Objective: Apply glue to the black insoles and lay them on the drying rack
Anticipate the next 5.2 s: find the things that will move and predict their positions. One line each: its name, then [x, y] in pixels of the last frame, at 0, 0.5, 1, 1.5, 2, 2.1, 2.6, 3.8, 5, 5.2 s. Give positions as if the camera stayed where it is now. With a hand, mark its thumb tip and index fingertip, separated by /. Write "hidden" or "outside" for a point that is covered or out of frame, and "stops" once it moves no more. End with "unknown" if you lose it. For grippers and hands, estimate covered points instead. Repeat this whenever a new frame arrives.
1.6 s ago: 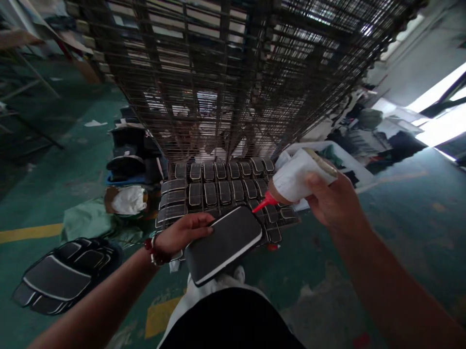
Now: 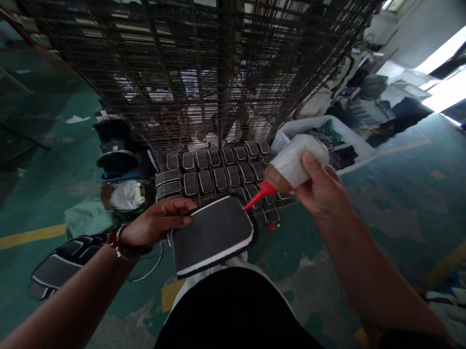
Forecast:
glue squeeze bottle with red nozzle: [293, 166] [299, 172] [300, 174] [301, 182] [283, 205] [281, 208] [271, 227] [272, 216] [264, 215] [253, 227]
black insole with white edging: [213, 235] [210, 224] [215, 223] [214, 230] [209, 237] [209, 238] [202, 235] [199, 213] [198, 223] [195, 215]
left hand: [194, 220]/[198, 217] [191, 214]/[193, 210] [201, 217]/[200, 213] [204, 222]/[201, 214] [203, 221]/[196, 216] [203, 220]/[195, 216] [194, 215]/[190, 215] [178, 218]/[183, 206] [176, 221]/[183, 210] [174, 218]/[178, 207]
right hand: [303, 151]/[295, 155] [313, 158]/[300, 162] [315, 160]/[305, 164] [314, 172]/[303, 174] [295, 197]/[287, 197] [291, 201]/[284, 200] [278, 228]/[275, 212] [276, 224]/[281, 197] [267, 224]/[273, 195] [261, 229]/[264, 204]

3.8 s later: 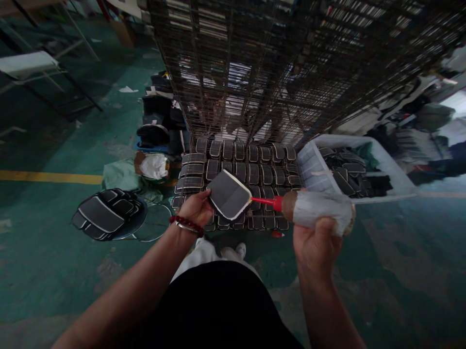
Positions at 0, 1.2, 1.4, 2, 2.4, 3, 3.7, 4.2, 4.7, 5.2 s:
glue squeeze bottle with red nozzle: [315, 210] [310, 207] [292, 215] [287, 209] [436, 172] [264, 214] [272, 213] [325, 190] [339, 177] [331, 181]
black insole with white edging: [229, 195] [228, 202] [226, 195] [227, 188] [220, 186] [228, 192] [239, 199] [234, 196] [237, 202] [236, 202]
left hand: [211, 193]/[216, 184] [211, 195]/[217, 187] [209, 192]/[213, 183] [211, 189]/[212, 180] [215, 195]/[211, 193] unknown
right hand: [323, 217]/[326, 196] [316, 214]/[322, 192] [304, 218]/[307, 199] [304, 206]/[296, 200] outside/[450, 156] [277, 209]/[269, 205] [282, 199]/[272, 198] [348, 180]/[327, 174] [356, 171]/[347, 168] [346, 174]/[338, 172]

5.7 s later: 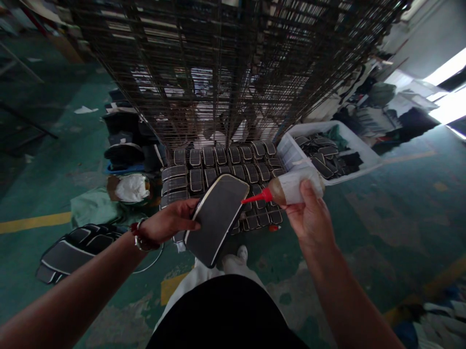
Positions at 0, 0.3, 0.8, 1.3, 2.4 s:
glue squeeze bottle with red nozzle: [294, 187] [287, 195] [277, 206] [272, 215] [262, 188]
left hand: [203, 230]/[214, 212] [204, 229]/[214, 211] [202, 224]/[212, 209] [202, 217]/[211, 205] [211, 219]/[215, 204]
right hand: [306, 180]/[298, 179] [298, 186]/[291, 188] [284, 199]/[283, 193] [278, 213]/[278, 198] [270, 182]/[267, 182]

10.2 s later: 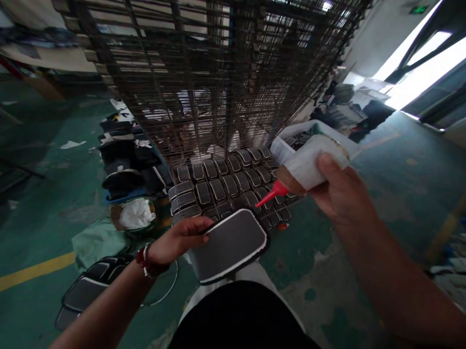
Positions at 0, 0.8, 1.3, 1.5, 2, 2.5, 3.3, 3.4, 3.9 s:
glue squeeze bottle with red nozzle: [309, 167] [290, 172] [296, 178] [292, 176] [291, 184] [292, 178] [290, 182] [289, 185] [281, 199]
black insole with white edging: [229, 245] [223, 246] [220, 244] [224, 250] [220, 243] [218, 232] [221, 231] [221, 232] [218, 235]
left hand: [214, 240]/[217, 237] [205, 238]/[212, 232] [201, 236]/[208, 228] [205, 241]/[211, 234] [200, 234]/[206, 229] [202, 227]/[206, 220] [211, 225]/[210, 216] [211, 225]/[210, 216] [213, 221]/[209, 215]
right hand: [320, 153]/[311, 155] [297, 161]/[292, 162] [304, 166]/[297, 169] [302, 164]/[295, 168] [299, 172]/[292, 174] [302, 168]/[295, 171] [299, 171]/[293, 175] [298, 174]/[291, 178] [290, 190]/[285, 191]

